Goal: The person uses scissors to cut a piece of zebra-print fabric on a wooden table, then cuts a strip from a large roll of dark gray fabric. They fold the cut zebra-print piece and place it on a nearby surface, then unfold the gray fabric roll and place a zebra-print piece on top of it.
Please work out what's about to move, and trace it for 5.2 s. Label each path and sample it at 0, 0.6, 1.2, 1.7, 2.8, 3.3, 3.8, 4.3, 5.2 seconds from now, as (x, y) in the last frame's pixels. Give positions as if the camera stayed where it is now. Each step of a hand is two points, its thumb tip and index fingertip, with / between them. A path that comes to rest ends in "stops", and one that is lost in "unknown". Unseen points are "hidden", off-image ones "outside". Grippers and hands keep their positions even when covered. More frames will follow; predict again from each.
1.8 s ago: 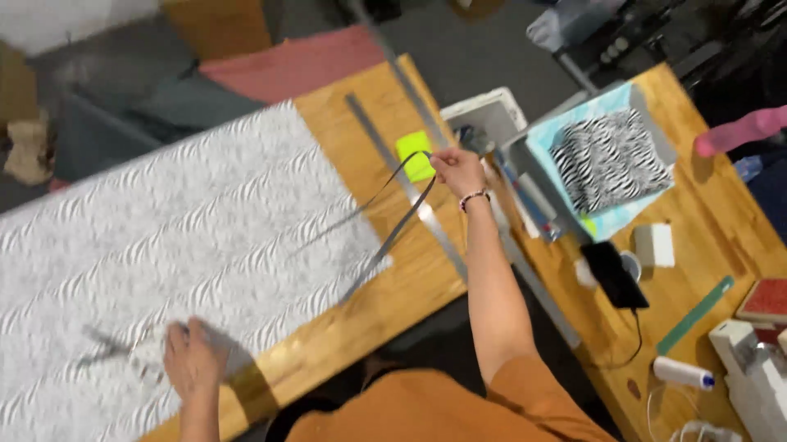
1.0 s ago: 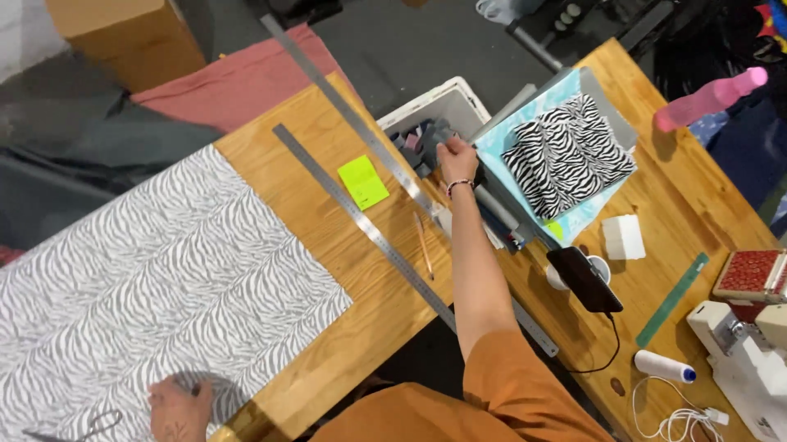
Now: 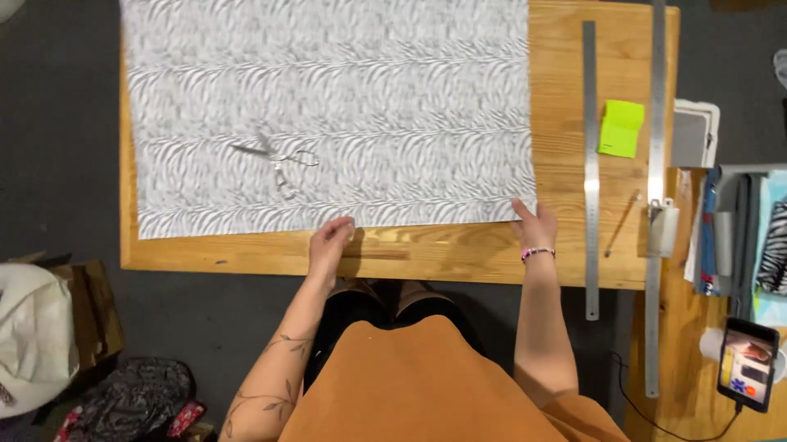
zebra-print fabric sheet: (334, 108) (347, 115) (336, 134) (339, 166) (358, 180) (302, 162) (144, 67) stops
large dark gray fabric: hidden hidden hidden (429, 40) (369, 33) (312, 1) stops
metal scissors: (275, 158) (275, 158) (275, 158) (275, 158) (288, 222) (269, 170) (226, 125) (168, 98) (192, 105)
left hand: (351, 228)/(348, 220) (333, 227)/(346, 233) (346, 264)/(344, 270) (355, 291)/(355, 298) (365, 311)/(371, 321) (164, 229)/(164, 205) (167, 217)/(184, 200) (56, 176)/(87, 170) outside
right hand: (514, 200)/(540, 204) (445, 212)/(456, 218) (441, 272)/(449, 281) (369, 288)/(383, 286) (308, 228)/(311, 218) (285, 188)/(288, 183) (231, 134)/(228, 133) (174, 108)/(170, 114) (190, 107)/(190, 123)

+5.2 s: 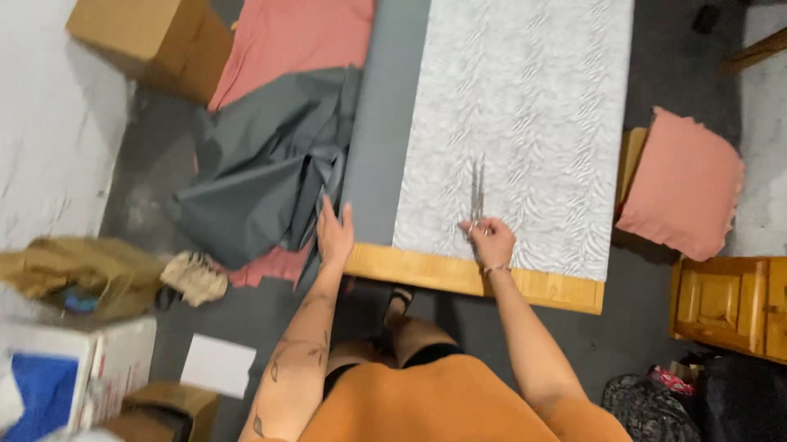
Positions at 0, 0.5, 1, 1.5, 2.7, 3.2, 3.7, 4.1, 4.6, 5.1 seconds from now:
metal scissors: (477, 209) (433, 249) (376, 299) (380, 286) (382, 282) (385, 269) (384, 266) (384, 260) (384, 254) (384, 250)
left hand: (346, 207)/(325, 199) (345, 208)/(331, 195) (358, 211)/(333, 200) (354, 211)/(334, 203) (355, 211)/(335, 203) (355, 210)/(336, 204) (354, 209)/(335, 202) (354, 209)/(333, 201) (370, 214)/(364, 187) (376, 207)/(373, 181)
right hand: (466, 225)/(478, 229) (425, 264)/(428, 262) (356, 320)/(364, 344) (361, 298)/(364, 323) (365, 296)/(370, 322) (370, 280)/(373, 306) (363, 281)/(373, 308) (365, 272)/(373, 301) (365, 262)/(372, 289) (363, 253)/(371, 281)

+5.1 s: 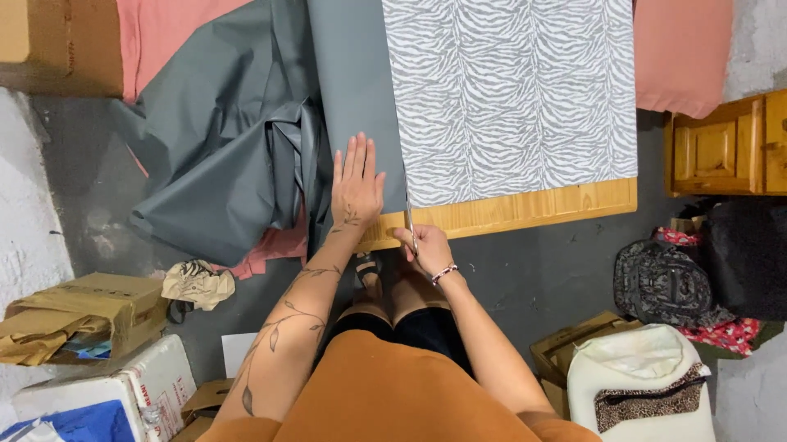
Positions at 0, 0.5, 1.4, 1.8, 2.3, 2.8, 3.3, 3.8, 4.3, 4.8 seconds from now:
metal scissors: (409, 216) (410, 205) (409, 193) (408, 184) (406, 175) (404, 162) (403, 150) (401, 130) (399, 113) (396, 98)
left hand: (384, 170)/(373, 140) (388, 168)/(374, 139) (371, 124)/(376, 112) (370, 121)/(368, 102) (368, 122)/(368, 101) (369, 120)/(368, 98) (372, 120)/(369, 97) (369, 120)/(369, 97) (369, 116)/(369, 95) (367, 113)/(368, 92)
right hand: (389, 227)/(407, 254) (390, 219)/(408, 244) (391, 201)/(407, 227) (388, 194)/(406, 219) (387, 184)/(405, 208) (384, 171)/(402, 197) (386, 158)/(402, 182) (384, 137)/(400, 167) (380, 118)/(396, 148) (379, 104)/(395, 133)

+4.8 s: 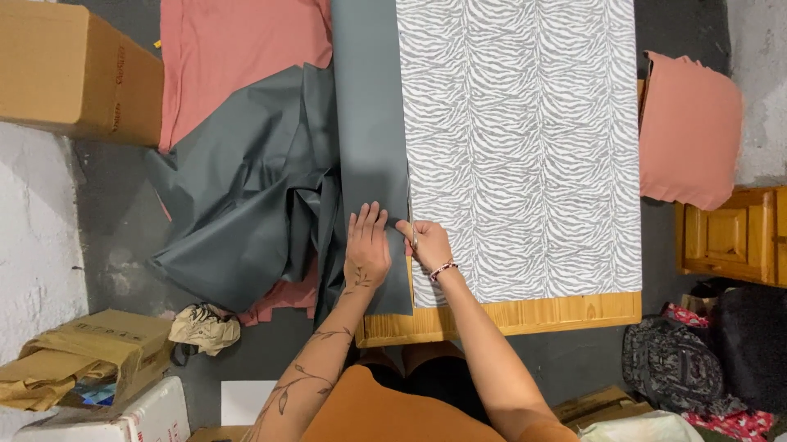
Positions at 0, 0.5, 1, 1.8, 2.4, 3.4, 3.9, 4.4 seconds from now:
metal scissors: (411, 217) (410, 206) (410, 194) (409, 178) (409, 169) (409, 150) (406, 140) (405, 124)
left hand: (383, 230)/(385, 211) (382, 230)/(385, 211) (383, 230)/(386, 209) (374, 130)/(375, 108) (370, 118)/(371, 93) stops
right hand: (394, 222)/(407, 248) (394, 210)/(407, 236) (392, 200)/(406, 226) (394, 183)/(405, 210) (392, 172)/(408, 201) (389, 155)/(407, 182) (387, 143)/(402, 170) (386, 128)/(402, 156)

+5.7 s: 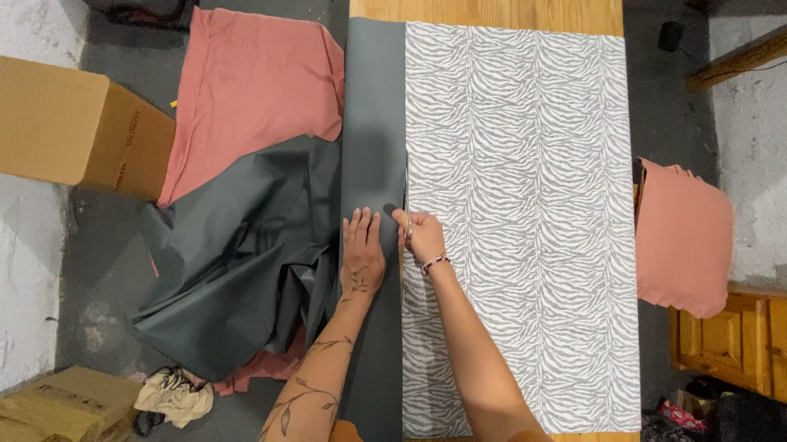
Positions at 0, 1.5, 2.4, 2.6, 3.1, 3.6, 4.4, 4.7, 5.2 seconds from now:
metal scissors: (407, 209) (408, 171) (410, 156) (411, 154) (413, 148) (412, 142) (411, 134) stops
right hand: (390, 208)/(398, 238) (390, 169)/(401, 201) (392, 154)/(403, 186) (394, 154)/(406, 190) (395, 148)/(407, 183) (395, 140)/(406, 176) (395, 131)/(405, 169) (395, 130)/(403, 168) (393, 128)/(404, 163)

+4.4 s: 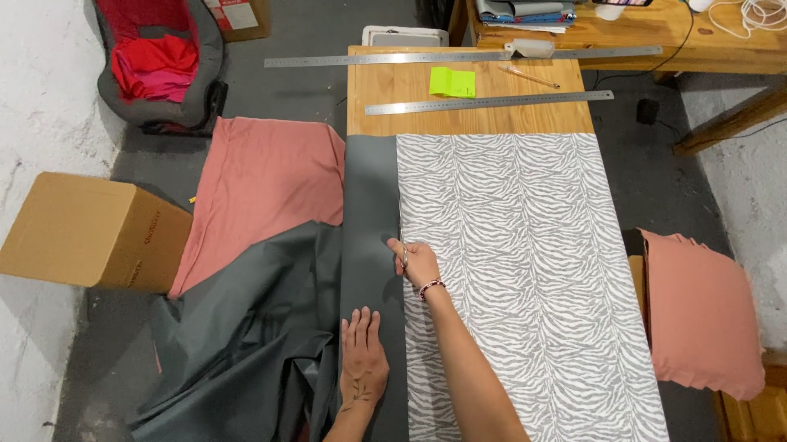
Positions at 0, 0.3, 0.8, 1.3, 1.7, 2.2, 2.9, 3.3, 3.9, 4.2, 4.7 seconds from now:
metal scissors: (402, 239) (403, 239) (403, 234) (400, 224) (402, 217) (401, 207) (399, 191) (397, 185) (400, 182) (400, 172) (400, 171)
right hand: (386, 238)/(398, 272) (386, 237)/(397, 271) (385, 234)/(398, 266) (384, 222)/(395, 255) (385, 214)/(397, 247) (385, 205)/(397, 237) (384, 185)/(395, 221) (383, 180)/(394, 215) (387, 178)/(397, 212) (385, 165)/(397, 203) (386, 163)/(399, 198)

